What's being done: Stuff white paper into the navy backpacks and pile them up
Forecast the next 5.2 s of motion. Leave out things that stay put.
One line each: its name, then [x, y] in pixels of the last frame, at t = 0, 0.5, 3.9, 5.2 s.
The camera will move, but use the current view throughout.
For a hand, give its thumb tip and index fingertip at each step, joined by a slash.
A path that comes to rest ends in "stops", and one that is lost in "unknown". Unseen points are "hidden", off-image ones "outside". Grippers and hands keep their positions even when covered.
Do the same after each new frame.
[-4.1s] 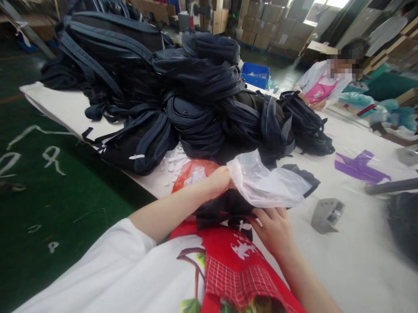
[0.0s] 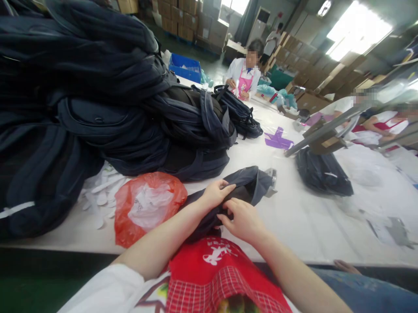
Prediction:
navy backpack: [229, 198] [229, 201] [251, 145] [245, 194]
left hand: [236, 186]/[230, 190] [228, 199]/[231, 194] [253, 148]/[252, 151] [238, 178]/[237, 180]
right hand: [224, 213]/[227, 213] [260, 190]/[261, 191] [254, 168]/[277, 157] [258, 188]/[258, 190]

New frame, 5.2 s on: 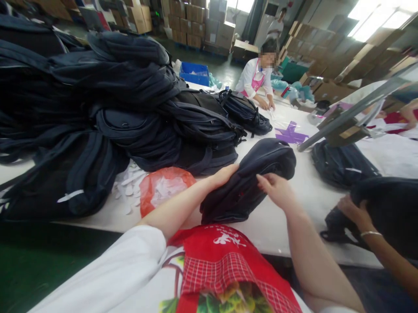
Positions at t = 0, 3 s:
navy backpack: [248, 183] [281, 182]
left hand: [241, 167]/[242, 170] [236, 189]/[239, 178]
right hand: [260, 175]/[261, 179] [332, 163]/[326, 156]

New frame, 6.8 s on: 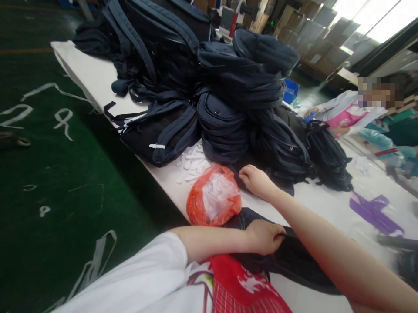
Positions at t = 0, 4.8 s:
navy backpack: [287, 252] [259, 237]
left hand: [284, 240]/[285, 236] [274, 257]/[268, 240]

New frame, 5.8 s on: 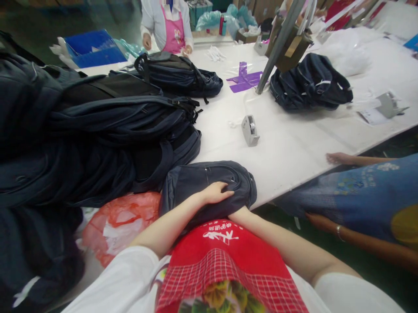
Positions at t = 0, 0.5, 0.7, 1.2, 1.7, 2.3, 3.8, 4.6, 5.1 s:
navy backpack: [208, 190] [209, 185] [210, 186] [215, 185] [217, 183] [217, 182] [223, 181] hidden hidden
left hand: [232, 194]/[228, 186] [236, 198]/[235, 190] [242, 195]/[236, 187] [243, 180]/[239, 177] [252, 178]/[243, 173] [251, 174]/[247, 173] [247, 158]/[242, 160] [166, 187]/[169, 188] [78, 203]/[78, 199]
right hand: [221, 207]/[221, 201] [249, 197]/[249, 193] [248, 196]/[251, 193] [252, 188]/[252, 189] [254, 181]/[252, 182] [231, 190]/[232, 193] [245, 191]/[249, 193] unknown

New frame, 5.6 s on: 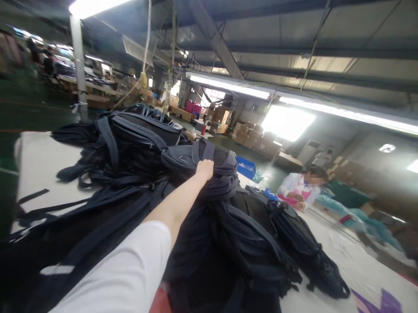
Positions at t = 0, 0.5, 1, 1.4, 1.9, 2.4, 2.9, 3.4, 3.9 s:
navy backpack: [209, 159] [214, 197] outside outside outside outside outside outside outside
left hand: [215, 170]/[215, 164] [243, 253]/[242, 239] unknown

